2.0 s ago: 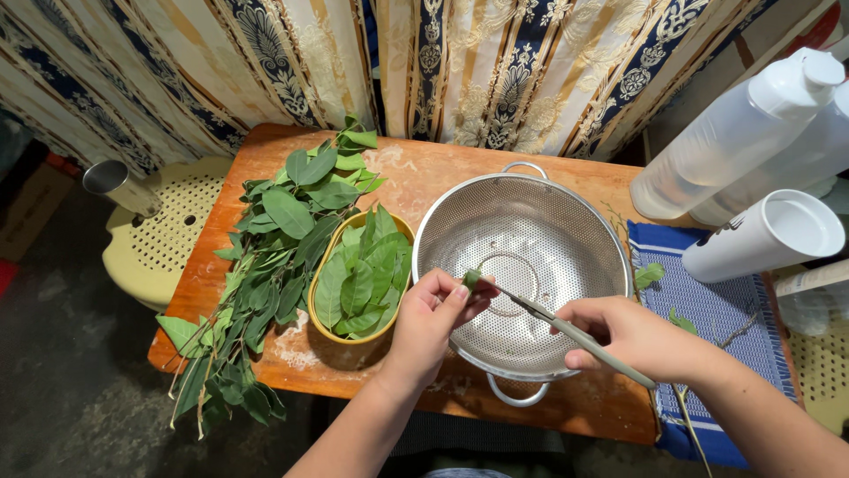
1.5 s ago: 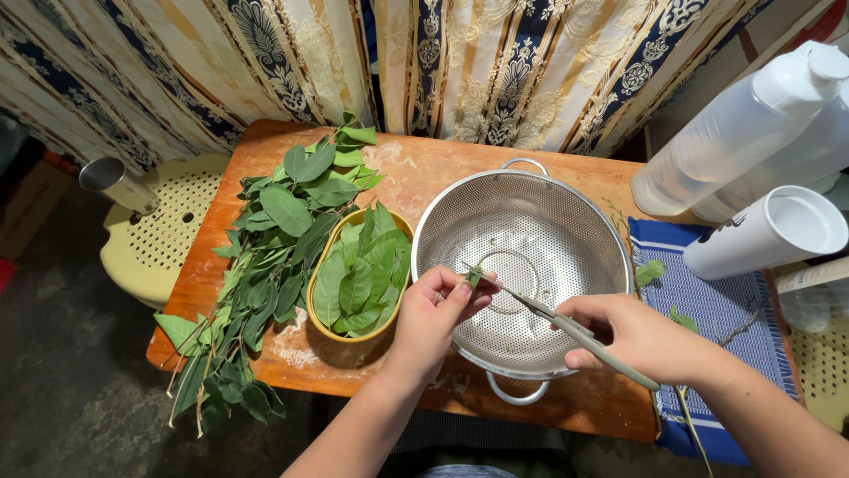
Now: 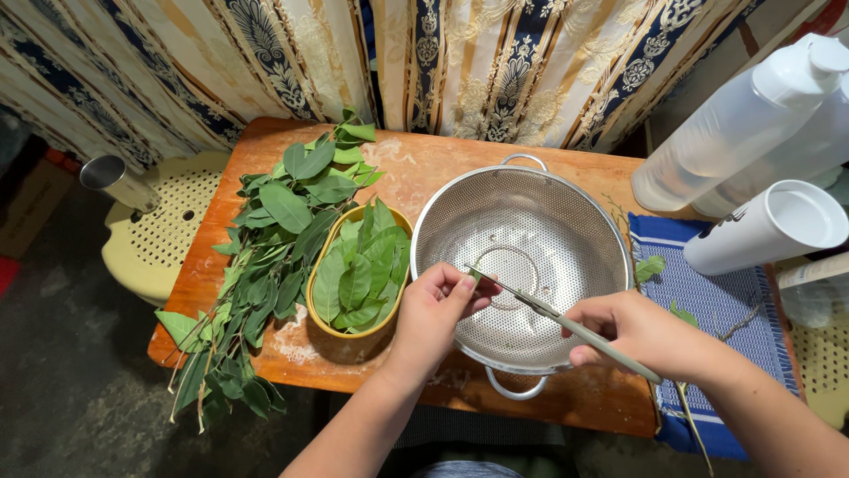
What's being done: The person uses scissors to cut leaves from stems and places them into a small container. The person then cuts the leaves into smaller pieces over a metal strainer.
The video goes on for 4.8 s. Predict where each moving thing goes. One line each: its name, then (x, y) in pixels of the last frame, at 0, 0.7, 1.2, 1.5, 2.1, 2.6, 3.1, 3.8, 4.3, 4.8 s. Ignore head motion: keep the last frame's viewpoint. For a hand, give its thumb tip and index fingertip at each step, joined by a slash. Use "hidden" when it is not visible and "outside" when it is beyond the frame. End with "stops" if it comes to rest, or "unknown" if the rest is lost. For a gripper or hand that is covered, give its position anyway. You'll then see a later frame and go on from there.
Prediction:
grey-handled scissors: (562, 321) (547, 278) (555, 276) (563, 275) (559, 321) (560, 322) (564, 328) stops
small folded green leaf: (474, 275) (527, 331) (534, 334) (513, 308) (467, 271) (472, 275) (478, 281) stops
left hand: (476, 278)/(480, 283) (530, 335)/(521, 337) (524, 340)/(526, 339) (500, 315)/(504, 318) (459, 280)/(462, 286) (464, 283)/(468, 286) (473, 289)/(476, 294) stops
right hand: (567, 364)/(560, 337) (536, 329)/(526, 298) (542, 326)/(533, 290) (550, 325)/(542, 283) (571, 365)/(545, 330) (563, 367)/(553, 338) (566, 371)/(559, 344) (575, 380)/(559, 342) (563, 376)/(552, 344) (560, 374)/(557, 344)

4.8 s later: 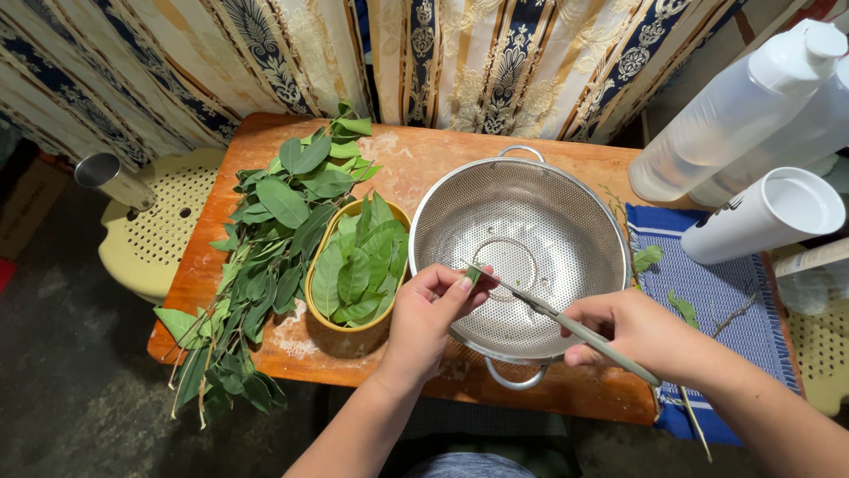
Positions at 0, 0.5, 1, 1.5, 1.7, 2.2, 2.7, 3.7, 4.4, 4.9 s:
grey-handled scissors: (562, 320) (566, 320) (569, 326) (619, 344) (606, 299) (581, 314) (582, 297) (575, 339) (564, 331) (562, 331)
small folded green leaf: (472, 275) (477, 274) (479, 277) (498, 298) (530, 319) (545, 356) (534, 346) (485, 275) stops
left hand: (466, 278)/(472, 284) (471, 278)/(479, 282) (477, 280)/(483, 284) (494, 301)/(491, 295) (524, 323)/(522, 316) (544, 363)/(541, 354) (514, 350)/(517, 339) (474, 285)/(479, 287) stops
right hand: (560, 364)/(556, 335) (564, 363)/(559, 337) (572, 368)/(565, 342) (605, 373)/(602, 332) (592, 347)/(591, 297) (553, 361)/(562, 311) (549, 346)/(560, 297) (599, 388)/(559, 352) (571, 369)/(561, 351) (574, 377)/(562, 353)

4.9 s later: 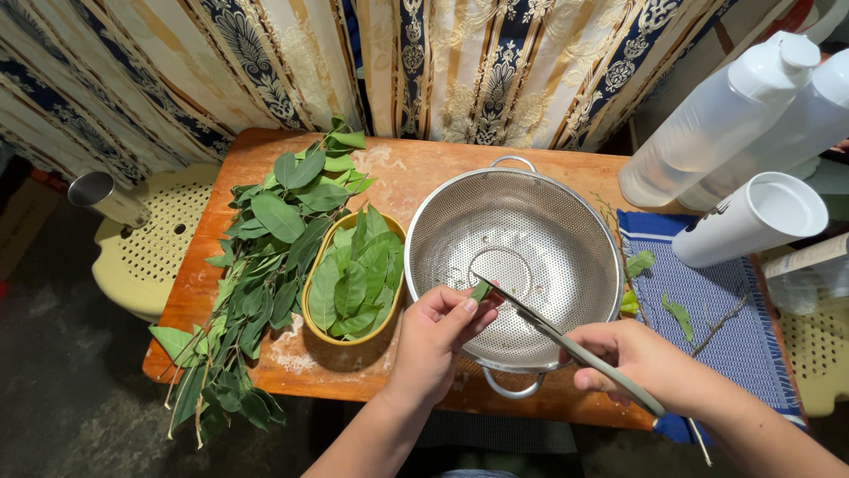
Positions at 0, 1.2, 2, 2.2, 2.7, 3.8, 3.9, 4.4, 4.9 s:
grey-handled scissors: (560, 340) (563, 339) (565, 340) (563, 339) (568, 343) (589, 335) (580, 324) (547, 291) (575, 278)
small folded green leaf: (479, 291) (479, 292) (480, 289) (479, 290) (483, 291) (486, 302) (498, 317) (527, 334) (536, 324)
left hand: (470, 301)/(475, 303) (472, 299)/(479, 304) (472, 298)/(479, 302) (472, 297)/(479, 301) (477, 297)/(484, 299) (482, 312)/(478, 305) (493, 323)/(490, 315) (528, 340)/(513, 328) (516, 318)/(520, 300)
right hand: (573, 385)/(561, 361) (567, 386)/(560, 359) (568, 388)/(556, 353) (564, 383)/(560, 355) (568, 388)/(558, 352) (612, 353)/(578, 368) (595, 363)/(573, 354) (526, 337)/(525, 300) (554, 322)/(550, 287)

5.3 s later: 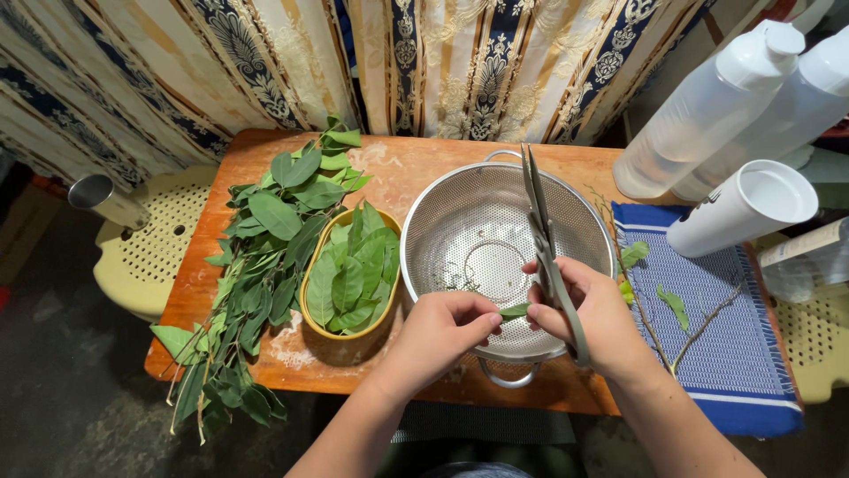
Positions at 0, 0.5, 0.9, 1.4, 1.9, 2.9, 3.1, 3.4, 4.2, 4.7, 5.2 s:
grey-handled scissors: (548, 259) (554, 255) (555, 259) (563, 280) (558, 331) (560, 277) (549, 278) (553, 281) (557, 320) (537, 316) (546, 326)
small folded green leaf: (513, 311) (519, 308) (519, 310) (496, 294) (471, 270) (528, 331) (533, 342) (532, 341) (462, 265) (460, 262) (465, 271)
left hand: (497, 320)/(501, 320) (501, 321)/(512, 306) (501, 314)/(509, 311) (481, 302)/(484, 298) (459, 276)/(463, 282) (506, 351)/(505, 343) (520, 357)/(517, 349) (521, 347)/(510, 310) (449, 273)/(457, 273) (447, 268)/(456, 272) (451, 279)/(460, 283)
right hand: (526, 311)/(522, 276) (529, 306)/(524, 270) (530, 310)/(525, 272) (544, 321)/(535, 281) (559, 375)/(536, 321) (553, 331)/(536, 311) (541, 329)/(529, 310) (541, 336)/(532, 305) (542, 357)/(526, 299) (537, 358)/(525, 331) (547, 370)/(536, 343)

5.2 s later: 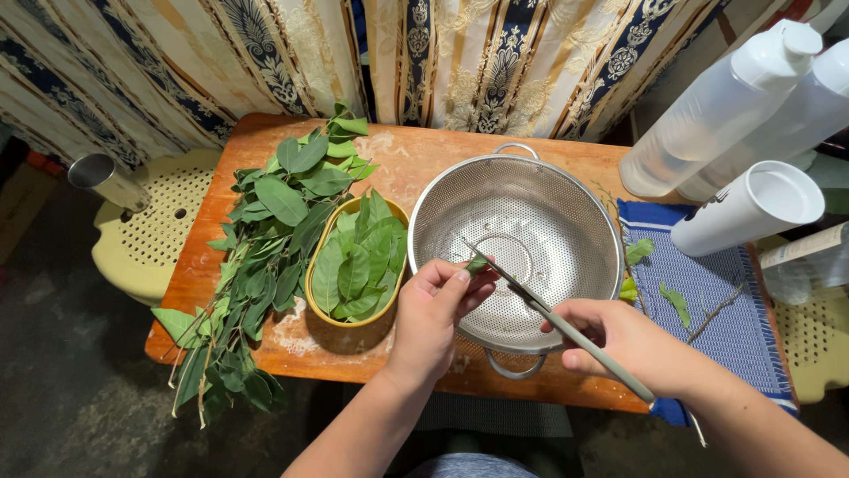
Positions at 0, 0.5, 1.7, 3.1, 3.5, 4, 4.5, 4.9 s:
grey-handled scissors: (556, 321) (558, 320) (560, 322) (565, 325) (564, 325) (564, 324) (559, 324) (576, 320)
small folded green leaf: (476, 264) (482, 265) (483, 267) (484, 269) (486, 268) (487, 269) (483, 272) (511, 299)
left hand: (462, 272)/(470, 276) (467, 272)/(473, 276) (472, 275)/(480, 279) (475, 273)/(487, 274) (477, 272)/(488, 275) (479, 274)/(490, 274) (479, 273)/(491, 274) (507, 304)/(506, 303)
right hand: (556, 365)/(544, 338) (556, 363)/(547, 335) (560, 364)/(554, 339) (554, 362)/(555, 343) (555, 364)/(554, 337) (557, 364)/(553, 334) (555, 369)/(550, 333) (571, 361)/(562, 341)

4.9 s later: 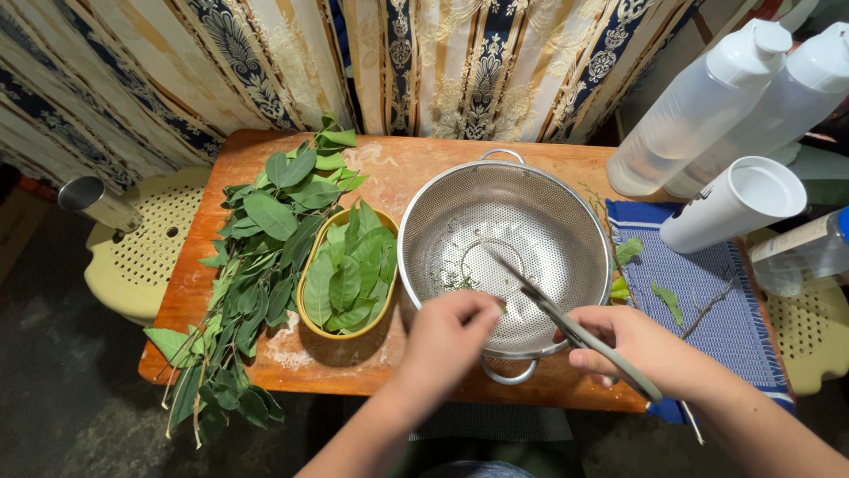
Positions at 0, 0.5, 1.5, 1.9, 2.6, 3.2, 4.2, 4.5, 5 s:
grey-handled scissors: (565, 323) (537, 293) (545, 288) (549, 287) (547, 317) (547, 332) stops
small folded green leaf: (500, 304) (522, 337) (517, 341) (519, 340) (464, 277) (472, 282) (478, 284) stops
left hand: (496, 309)/(496, 308) (516, 340)/(513, 332) (503, 335)/(504, 333) (505, 337)/(506, 335) (452, 285)/(448, 279) (461, 289)/(452, 276) (469, 288)/(460, 280) stops
right hand: (561, 363)/(553, 344) (523, 345)/(519, 301) (528, 340)/(521, 300) (525, 336)/(520, 296) (544, 365)/(528, 313) (547, 373)/(537, 344) (555, 378)/(546, 351) (549, 378)/(542, 345) (548, 381)/(543, 350)

